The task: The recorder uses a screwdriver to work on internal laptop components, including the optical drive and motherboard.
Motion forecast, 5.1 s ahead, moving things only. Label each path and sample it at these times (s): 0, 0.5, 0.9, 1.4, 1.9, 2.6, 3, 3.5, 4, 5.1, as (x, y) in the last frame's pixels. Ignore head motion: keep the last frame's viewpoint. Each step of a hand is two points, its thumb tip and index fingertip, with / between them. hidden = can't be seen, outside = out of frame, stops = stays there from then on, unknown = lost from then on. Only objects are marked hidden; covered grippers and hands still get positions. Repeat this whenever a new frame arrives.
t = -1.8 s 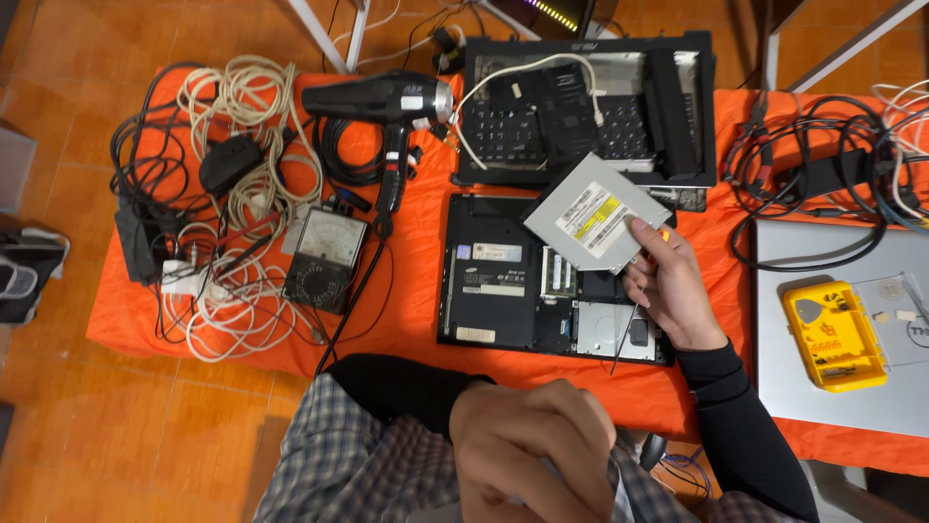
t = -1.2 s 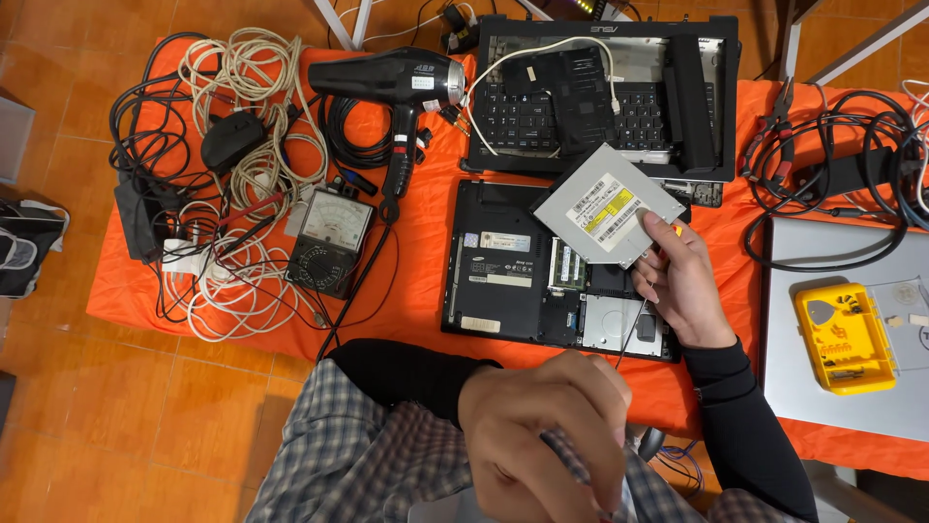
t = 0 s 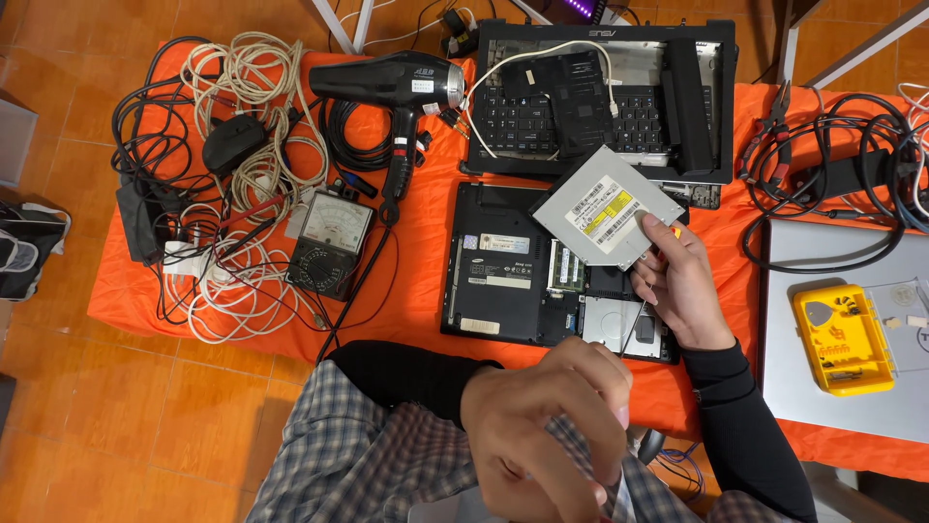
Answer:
left hand: (600, 498)/(584, 522) (597, 499)/(604, 510) (593, 491)/(610, 514) (587, 506)/(590, 514) (585, 513)/(590, 513) (584, 520)/(587, 516) (583, 518)/(579, 519) outside/(514, 519) (455, 495)/(504, 518) (522, 519)/(535, 479)

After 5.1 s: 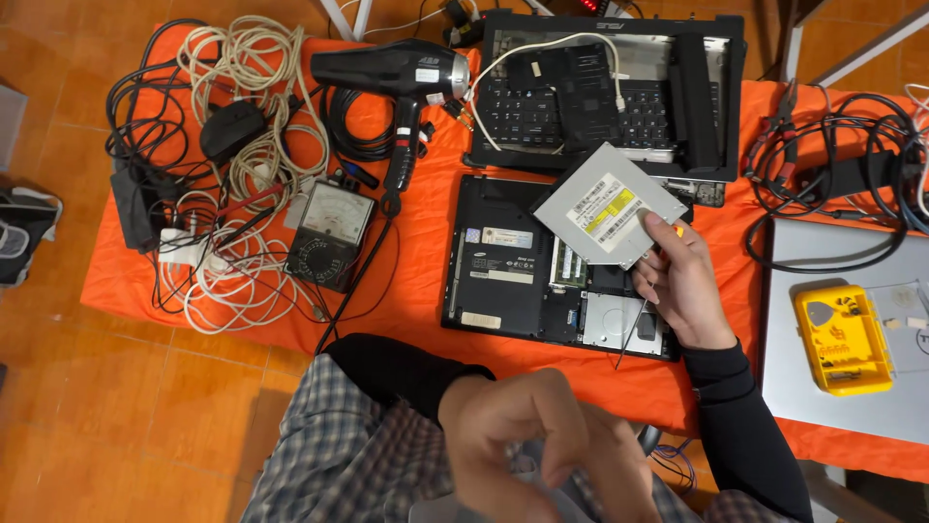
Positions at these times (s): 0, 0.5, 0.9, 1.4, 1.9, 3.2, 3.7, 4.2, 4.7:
silver optical drive: (610, 208) (610, 207) (599, 208) (593, 223) (490, 283) (406, 236) (384, 215) (376, 223) (401, 253)
yellow-handled screwdriver: (646, 298) (647, 299) (642, 305) (656, 313) (608, 349) (721, 286) (734, 293) stops
left hand: (530, 502)/(545, 462) outside/(589, 463) (619, 506)/(641, 495) (502, 439)/(522, 424) (462, 284)/(466, 253) (371, 252)/(396, 245) (360, 243)/(356, 214) (352, 242)/(330, 209) (367, 254)/(341, 216)
right hand: (651, 216)/(650, 241) (654, 214)/(648, 237) (645, 214)/(648, 240) (645, 224)/(647, 248) (594, 299)/(572, 293) (732, 322)/(745, 305) (690, 326)/(710, 302) (685, 334)/(703, 309) (684, 330)/(702, 302)

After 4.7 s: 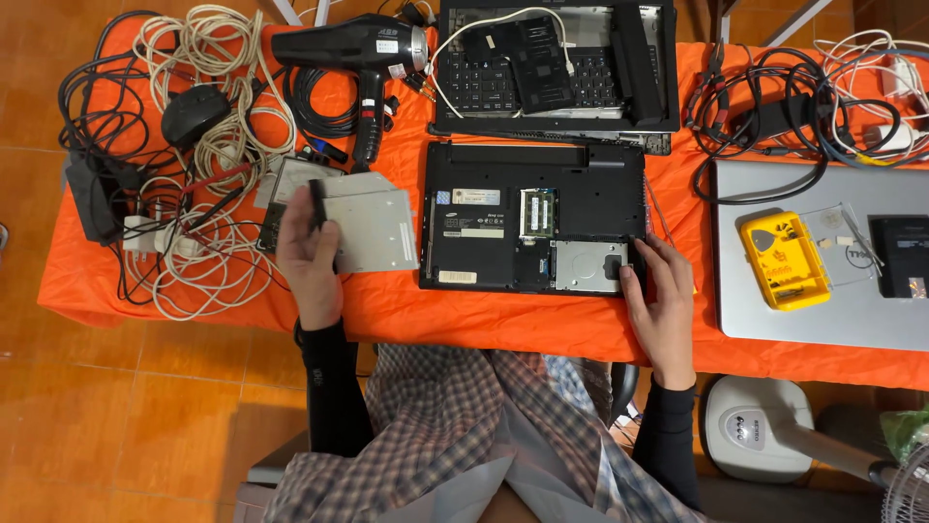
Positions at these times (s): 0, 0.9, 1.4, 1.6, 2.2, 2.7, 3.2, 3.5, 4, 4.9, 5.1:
silver optical drive: (364, 225) (373, 229) (381, 224) (382, 222) (386, 220) (386, 220) (388, 222) (390, 224) (389, 222) (397, 225) (398, 223)
left hand: (330, 226)/(302, 192) (336, 221)/(325, 197) (344, 212)/(335, 189) (344, 210)/(336, 187) (347, 206)/(339, 185) (347, 206)/(339, 185) (350, 206)/(344, 185) (355, 208)/(350, 187) (355, 208)/(349, 187) (363, 214)/(353, 193) (360, 215)/(351, 196)

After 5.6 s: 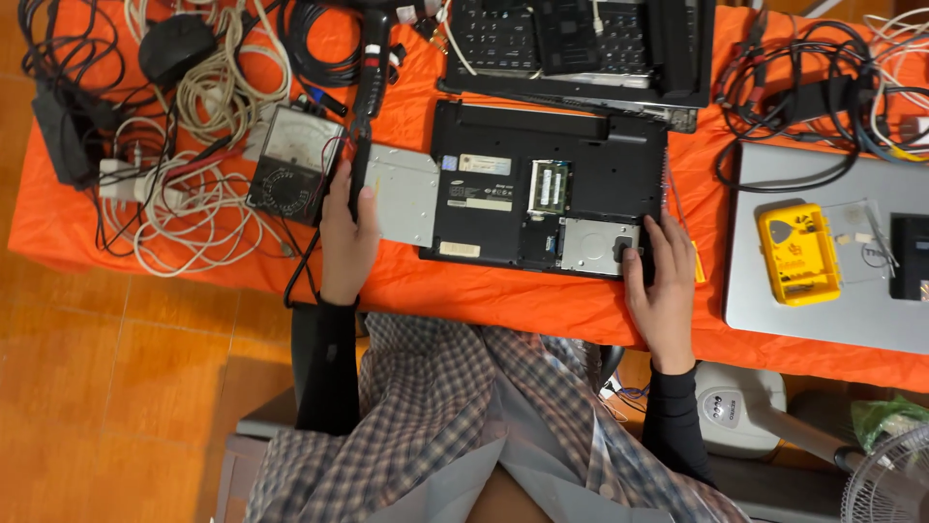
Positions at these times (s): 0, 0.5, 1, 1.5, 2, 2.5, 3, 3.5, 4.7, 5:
silver optical drive: (398, 193) (402, 194) (402, 197) (408, 202) (426, 207) (426, 206) hidden hidden hidden hidden
left hand: (367, 192)/(347, 162) (369, 194)/(350, 164) (404, 231)/(352, 167) (432, 271)/(379, 174) (466, 276)/(417, 181) (468, 275)/(406, 180) (466, 273)/(421, 181) (474, 276)/(427, 186) (481, 286)/(420, 192) (471, 280)/(412, 186)

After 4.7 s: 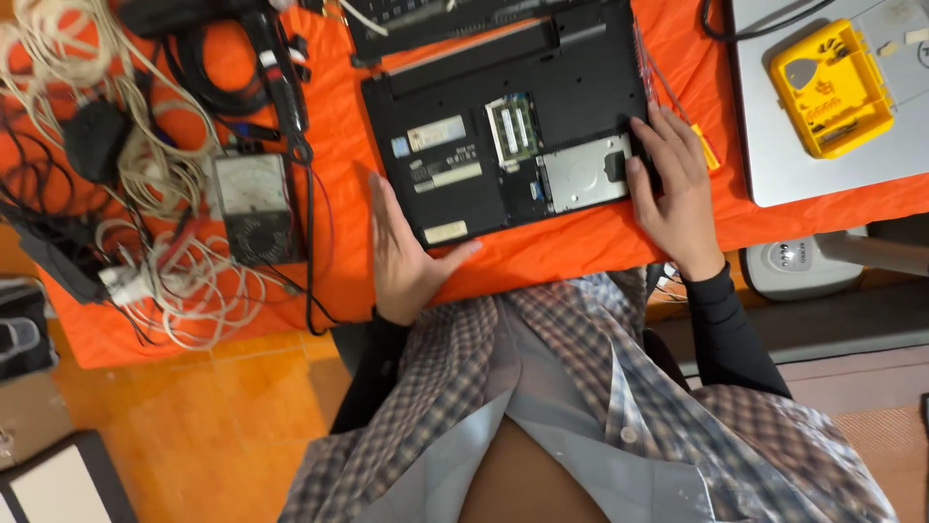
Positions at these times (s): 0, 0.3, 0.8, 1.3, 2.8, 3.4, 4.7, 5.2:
left hand: (475, 246)/(378, 181) (460, 247)/(369, 177) (419, 238)/(375, 183) (429, 227)/(387, 181) (472, 225)/(408, 172) (455, 212)/(415, 161) (411, 173)/(384, 148) (419, 164)/(394, 142)
right hand: (633, 160)/(633, 124) (628, 163)/(630, 126) (618, 169)/(623, 133) (661, 159)/(667, 121) (659, 153)/(660, 126) (642, 226)/(638, 234) (903, 353)/(893, 362) (891, 231)/(899, 224)

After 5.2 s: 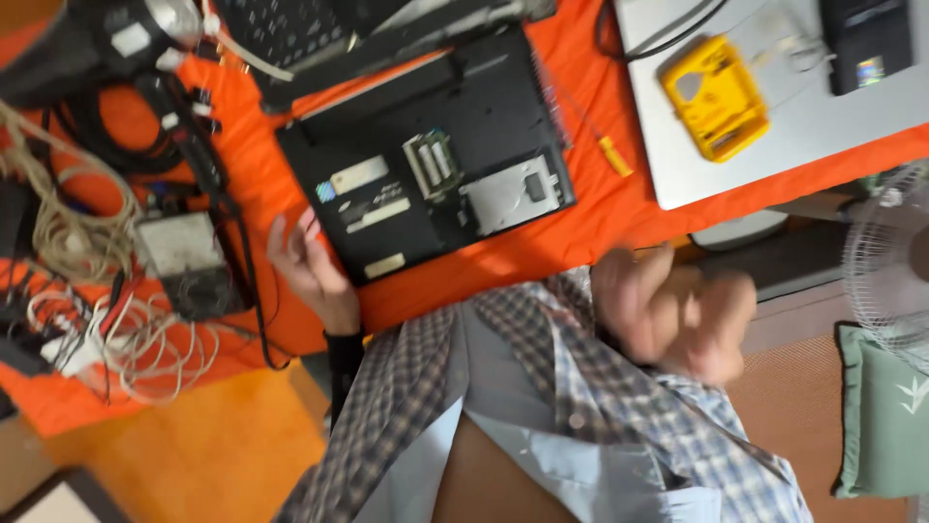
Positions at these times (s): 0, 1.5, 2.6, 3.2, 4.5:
left hand: (311, 240)/(282, 217) (364, 269)/(311, 237) (385, 348)/(381, 336) (338, 324)/(331, 305) (203, 72)/(202, 38)
right hand: (710, 374)/(713, 372) (563, 204)/(562, 183) (543, 289)/(532, 275) (553, 272)/(539, 254) outside

